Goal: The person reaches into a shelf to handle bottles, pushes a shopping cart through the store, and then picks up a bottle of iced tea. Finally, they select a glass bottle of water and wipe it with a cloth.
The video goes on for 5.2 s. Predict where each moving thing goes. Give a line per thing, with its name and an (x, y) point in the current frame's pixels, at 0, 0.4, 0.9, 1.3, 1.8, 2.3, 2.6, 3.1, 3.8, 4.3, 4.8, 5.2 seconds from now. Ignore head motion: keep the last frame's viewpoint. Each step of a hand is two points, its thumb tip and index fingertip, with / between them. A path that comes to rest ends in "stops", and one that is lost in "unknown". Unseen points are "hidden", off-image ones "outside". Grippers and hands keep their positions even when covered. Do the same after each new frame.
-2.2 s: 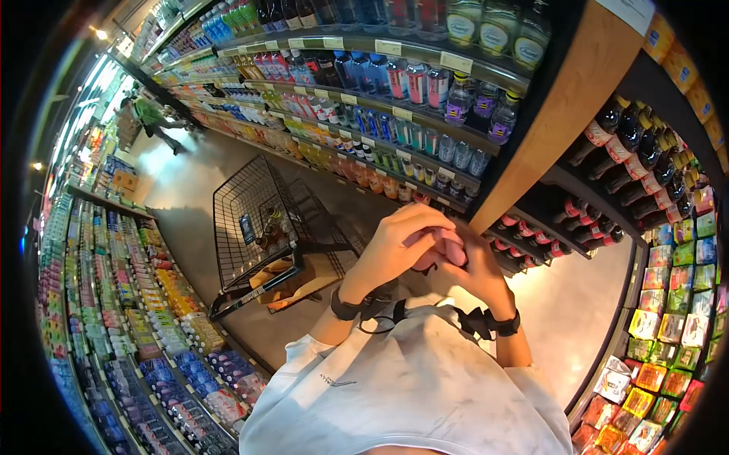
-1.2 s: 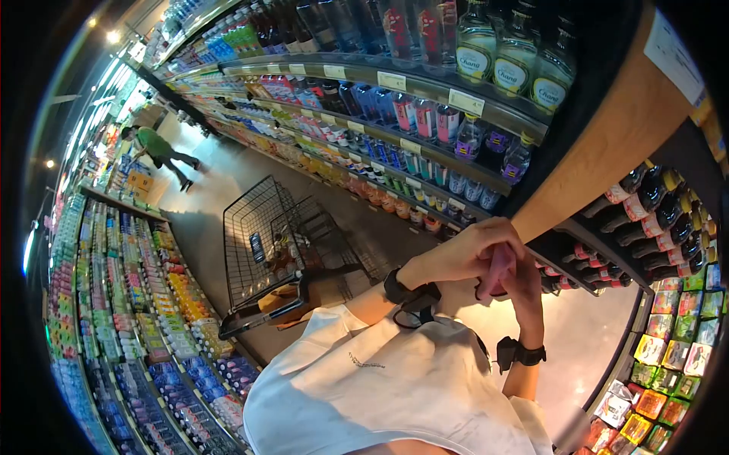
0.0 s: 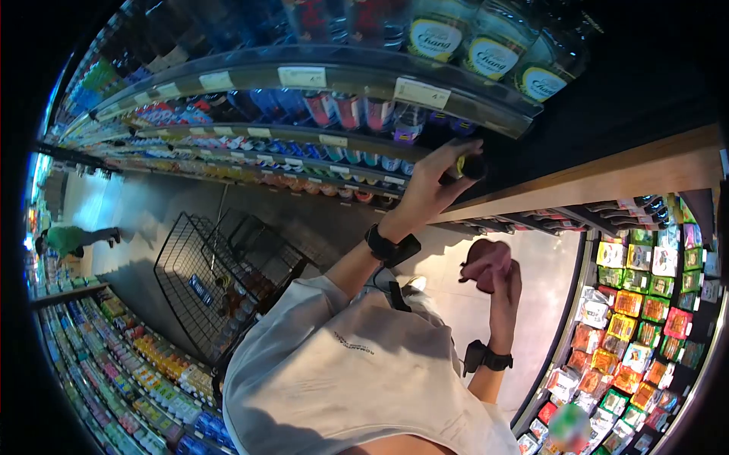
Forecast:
pink cloth: (486, 264) (478, 269) (474, 337) (453, 358) (356, 400) (287, 411) (280, 392) (260, 345) (208, 362) (195, 382) (169, 356) (160, 340)
clear glass bottle with yellow-black striped neck and purple label: (460, 168) (435, 256) (431, 342) (411, 384) (313, 416) (260, 408) (248, 400) (245, 337) (214, 354) (202, 373) (182, 355) (179, 343)
left hand: (479, 177)/(476, 148) (424, 247)/(433, 207) (421, 383)/(423, 340) (400, 438)/(393, 414) outside/(263, 439) (224, 443)/(210, 416) (211, 433)/(197, 408) (201, 384)/(186, 362) (176, 389)/(170, 375) (175, 410)/(170, 398) (152, 381)/(151, 375) (145, 349)/(148, 353)
right hand: (499, 268)/(499, 259) (476, 290)/(473, 254) (480, 356)/(454, 331) (461, 377)/(434, 351) (360, 420)/(337, 382) (294, 431)/(280, 392) (279, 404)/(271, 374) (268, 359)/(246, 326) (216, 376)/(195, 349) (202, 389)/(184, 376) (172, 361)/(163, 354) (166, 354)/(162, 353)

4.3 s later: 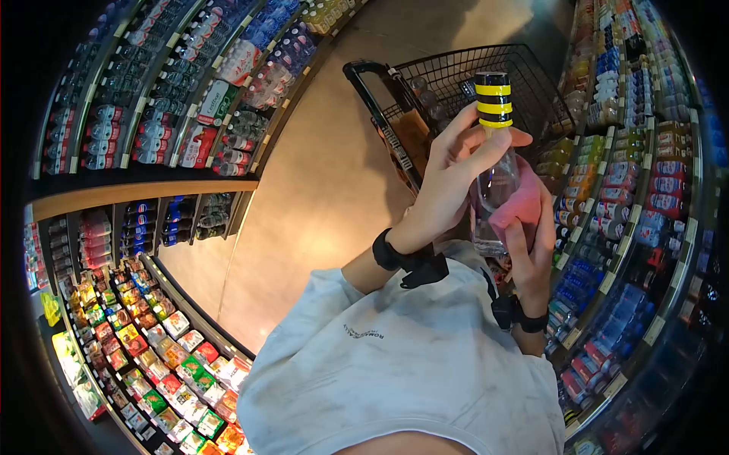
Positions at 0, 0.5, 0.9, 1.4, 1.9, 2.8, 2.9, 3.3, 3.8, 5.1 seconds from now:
pink cloth: (519, 202) (549, 150) (559, 130) (582, 100) (603, 97) (594, 133) (598, 129) (565, 110) (522, 129) (541, 121)
clear glass bottle with yellow-black striped neck and purple label: (494, 174) (532, 128) (550, 121) (569, 89) (581, 98) (544, 138) (548, 137) (536, 120) hidden (519, 139)
left hand: (505, 130)/(512, 114) (545, 95)/(534, 76) (570, 103)/(540, 74) (576, 151)/(530, 80) (575, 152)/(541, 90) (516, 166)/(517, 116) (529, 168)/(525, 113) (477, 150)/(456, 115) (452, 164)/(435, 139) (466, 149)/(458, 134)
right hand: (511, 218)/(527, 173) (549, 162)/(543, 120) (547, 136)/(536, 109) (585, 84)/(571, 80) (601, 84)/(590, 75) (590, 113)/(584, 114) (594, 109)/(586, 111) (555, 99)/(563, 98) (519, 134)/(518, 116) (536, 127)/(537, 115)

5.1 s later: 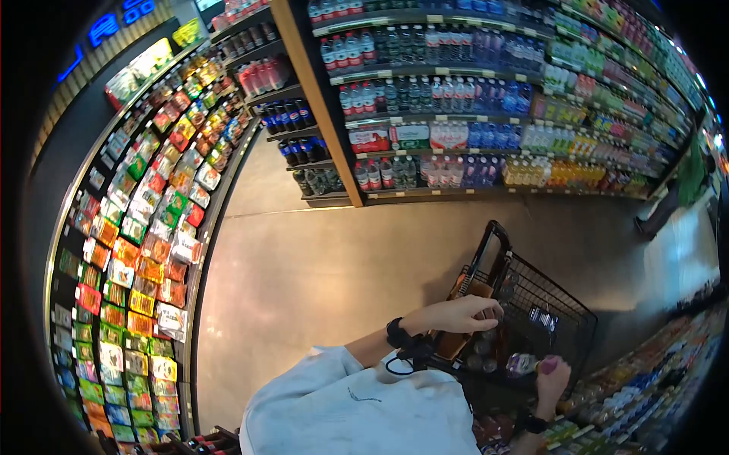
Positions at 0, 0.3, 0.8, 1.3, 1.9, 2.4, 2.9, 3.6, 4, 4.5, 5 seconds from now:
pink cloth: (549, 366) (597, 360) (598, 360) (572, 361) (571, 362) (570, 364) (572, 372) (546, 377) (570, 381) (583, 378) (559, 367)
clear glass bottle with yellow-black striped neck and purple label: (525, 364) (556, 335) (558, 340) (552, 331) (551, 332) (551, 349) (567, 348) (544, 336) (532, 322) (548, 354) (542, 365)
left hand: (494, 325)/(499, 316) (514, 356)/(542, 311) (534, 369)/(553, 327) (541, 339)/(555, 312) (538, 339)/(554, 314) (533, 374)/(568, 335) (544, 381)/(579, 323) (549, 354)/(551, 328) (539, 343)/(543, 320) (533, 345)/(541, 324) (486, 315)/(486, 307)
right hand: (542, 366)/(550, 361) (587, 351)/(598, 341) (608, 340)/(609, 326) (563, 350)/(575, 325) (558, 355)/(576, 327) (553, 352)/(573, 333) (571, 354)/(576, 338) (534, 366)/(573, 344) (574, 375)/(570, 366) (585, 359)/(581, 364) (556, 361)/(562, 364)

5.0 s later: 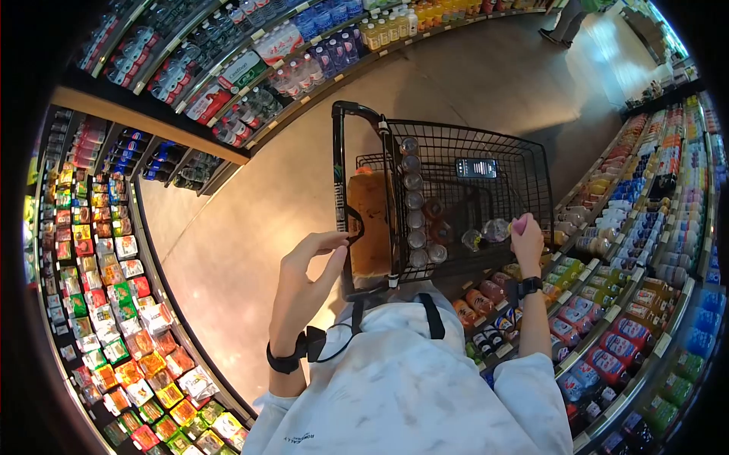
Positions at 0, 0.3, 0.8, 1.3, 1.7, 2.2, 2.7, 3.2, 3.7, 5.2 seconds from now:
pink cloth: (521, 226) (507, 238) (543, 267) (432, 395) outside outside outside outside (366, 425) outside
clear glass bottle with yellow-black striped neck and purple label: hidden hidden hidden outside outside outside outside outside (423, 425) (444, 445)
left hand: (343, 251)/(344, 237) (352, 247)/(353, 235) (416, 229)/(419, 224) (429, 373)/(429, 372) outside outside outside outside (437, 450)/(448, 446) outside/(420, 445)
right hand: (513, 221)/(523, 221) (501, 239)/(511, 230) (549, 259)/(555, 253) (445, 399)/(450, 391) outside outside outside outside (388, 446)/(396, 434) outside

